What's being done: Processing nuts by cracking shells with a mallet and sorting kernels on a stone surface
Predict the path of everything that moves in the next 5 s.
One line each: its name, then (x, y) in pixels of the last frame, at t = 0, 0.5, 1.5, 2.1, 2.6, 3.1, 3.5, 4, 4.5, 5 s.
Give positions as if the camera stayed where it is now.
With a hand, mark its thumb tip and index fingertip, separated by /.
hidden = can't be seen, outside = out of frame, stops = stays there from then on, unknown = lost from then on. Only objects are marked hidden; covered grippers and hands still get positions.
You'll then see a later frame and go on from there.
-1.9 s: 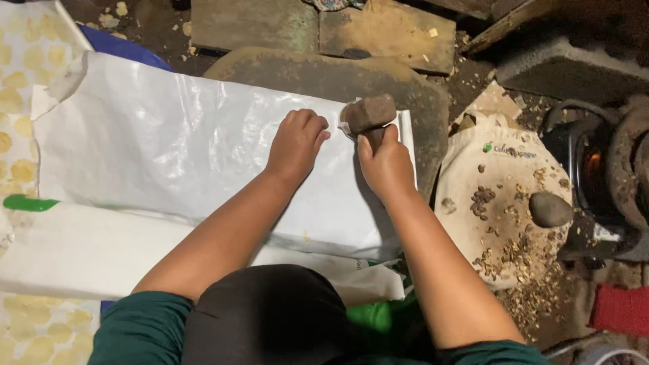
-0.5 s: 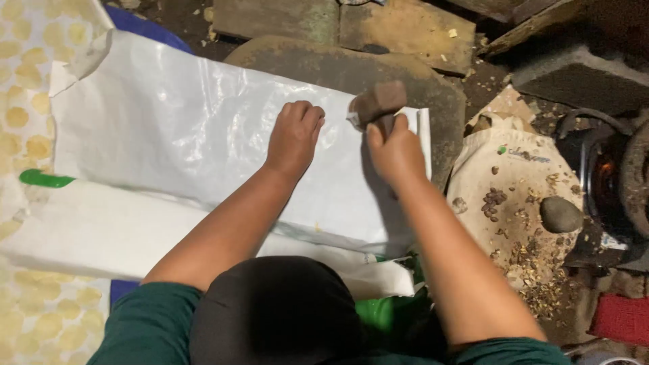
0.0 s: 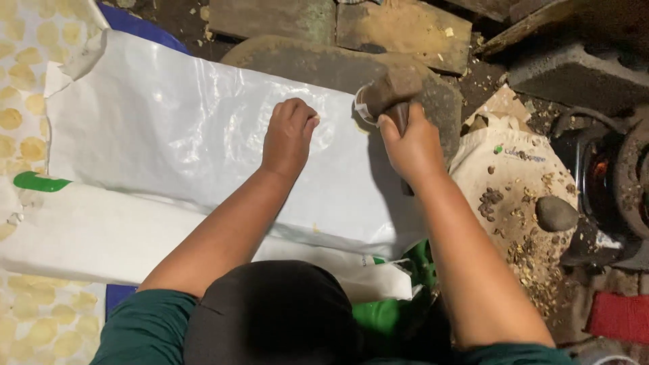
mallet with dark brown handle: (391, 103) (493, 51) (419, 85) (374, 94) (366, 73) (363, 79) (381, 46) (333, 92) (328, 88) (326, 75)
left hand: (316, 120)/(314, 118) (351, 113)/(345, 109) (344, 106)/(349, 96) (318, 109)/(314, 111) (314, 106)/(310, 109) (278, 136)/(279, 129) (322, 102)/(319, 76) (293, 116)/(292, 100) stops
right hand: (385, 118)/(404, 118) (457, 69)/(461, 80) (408, 103)/(421, 112) (366, 113)/(388, 115) (362, 92)/(382, 92) (360, 99)/(383, 98) (382, 73)/(393, 77) (338, 113)/(361, 110) (334, 108)/(358, 102) (332, 90)/(354, 87)

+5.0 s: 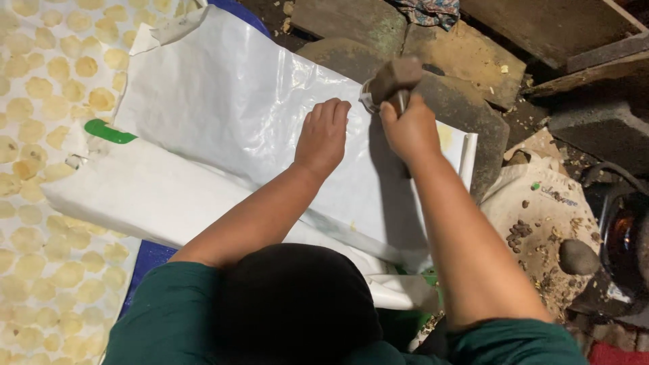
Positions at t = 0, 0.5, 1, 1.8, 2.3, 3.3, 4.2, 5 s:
mallet with dark brown handle: (394, 91) (406, 86) (410, 142) (478, 231) stops
perforated ladle with wooden handle: hidden hidden outside outside outside (648, 325) (596, 291) (588, 308)
left hand: (346, 118)/(348, 107) (345, 118)/(348, 107) (343, 107)/(327, 74) (325, 134)/(332, 80) (339, 252)/(358, 249) (379, 263)/(399, 255) (356, 299)/(416, 264) (462, 262)/(495, 243)
right hand: (387, 105)/(406, 106) (394, 101)/(413, 105) (389, 157)/(407, 160) (647, 332)/outside (646, 353)/outside (629, 352)/(629, 343) (592, 347)/(607, 330) (504, 258)/(510, 249)

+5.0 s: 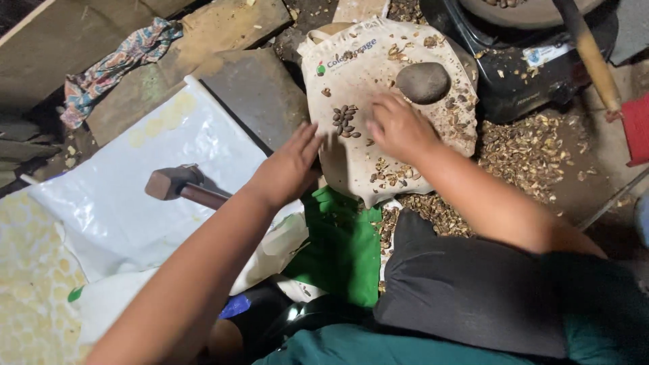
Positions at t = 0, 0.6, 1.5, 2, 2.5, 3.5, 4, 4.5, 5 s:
round grey stone: (423, 82) (410, 90) (414, 90) (403, 100) (400, 98) (387, 107) (384, 91) (365, 90) (370, 104)
left hand: (314, 177)/(320, 136) (359, 142)/(358, 126) (394, 117)/(384, 108) (371, 118)/(369, 109) (382, 111)/(374, 107) (374, 109)/(365, 102) (356, 111)/(355, 103) (362, 116)/(351, 97) (353, 115)/(351, 111)
right hand: (370, 124)/(373, 109) (404, 120)/(406, 78) (409, 103)/(416, 73) (396, 112)/(404, 91) (400, 109)/(403, 84) (389, 115)/(386, 93) (381, 101)/(386, 79) (367, 105)/(365, 75) (372, 121)/(371, 96)

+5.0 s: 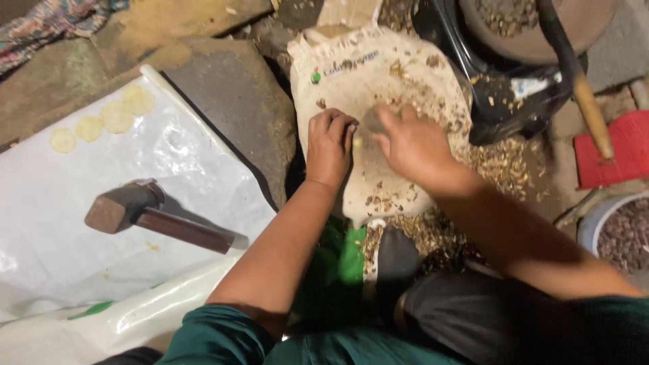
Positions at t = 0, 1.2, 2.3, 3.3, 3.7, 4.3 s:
round grey stone: (378, 120) (392, 117) (390, 100) (371, 107) (377, 106) (366, 117)
left hand: (355, 126)/(354, 121) (367, 121)/(361, 116) (369, 123)/(358, 116) (355, 127)/(347, 105) (353, 124)/(354, 110) (348, 125)/(347, 111)
right hand: (378, 136)/(379, 109) (394, 132)/(393, 102) (389, 114)/(392, 82) (373, 128)/(371, 95) (379, 118)/(379, 94) (369, 132)/(362, 102)

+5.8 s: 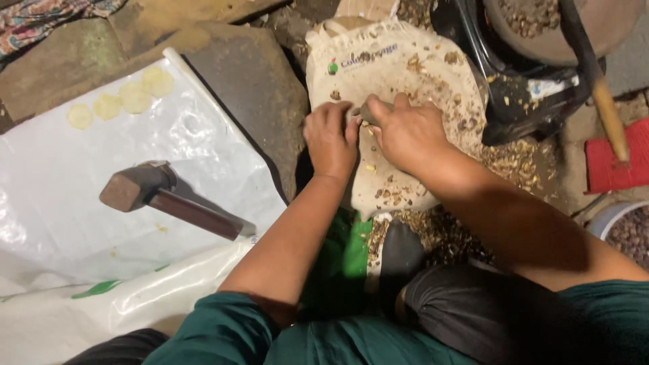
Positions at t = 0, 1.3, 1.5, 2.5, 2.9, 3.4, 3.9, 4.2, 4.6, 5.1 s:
round grey stone: (376, 112) (403, 93) (372, 108) (463, 94) stops
left hand: (362, 121)/(351, 105) (370, 120)/(361, 107) (351, 127)/(348, 104) (358, 136)/(360, 112) (360, 149)/(364, 130) (366, 164)/(371, 154) (372, 166)/(368, 161) (372, 143)/(373, 143) (381, 145)/(382, 132) (364, 143)/(362, 147)
right hand: (377, 130)/(374, 101) (397, 109)/(401, 78) (371, 124)/(369, 93) (387, 140)/(377, 132) (389, 121)/(391, 119) (417, 148)/(414, 141) (400, 128)/(398, 123) (401, 128)/(401, 117) (420, 149)/(415, 138) (425, 131)/(424, 130)

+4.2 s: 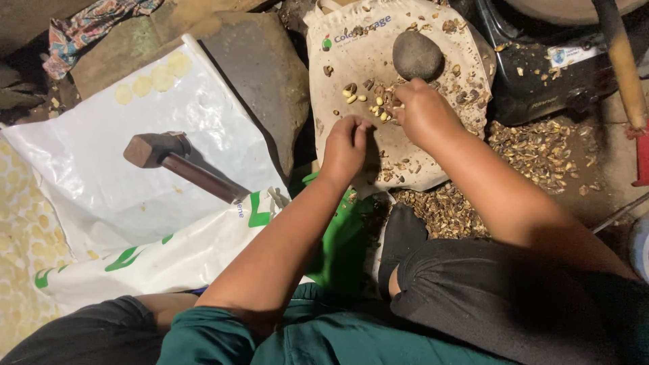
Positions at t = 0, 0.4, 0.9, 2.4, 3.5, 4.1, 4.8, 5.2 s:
handful of nuts with pale yellow kernels: (369, 104) (369, 104) (369, 104) (369, 104) (360, 116) (338, 138) hidden hidden
left hand: (366, 129)/(368, 129) (377, 132)/(378, 119) (361, 130)/(360, 134) (364, 148)/(388, 166) (365, 117)/(358, 113) (328, 119)/(344, 112) outside (106, 150)/(114, 143)
right hand: (398, 115)/(398, 104) (415, 135)/(410, 124) (415, 114)/(415, 114) (385, 98)/(383, 93) (398, 117)/(396, 111) (370, 120)/(372, 110) (252, 92)/(230, 79) (181, 182)/(196, 162)

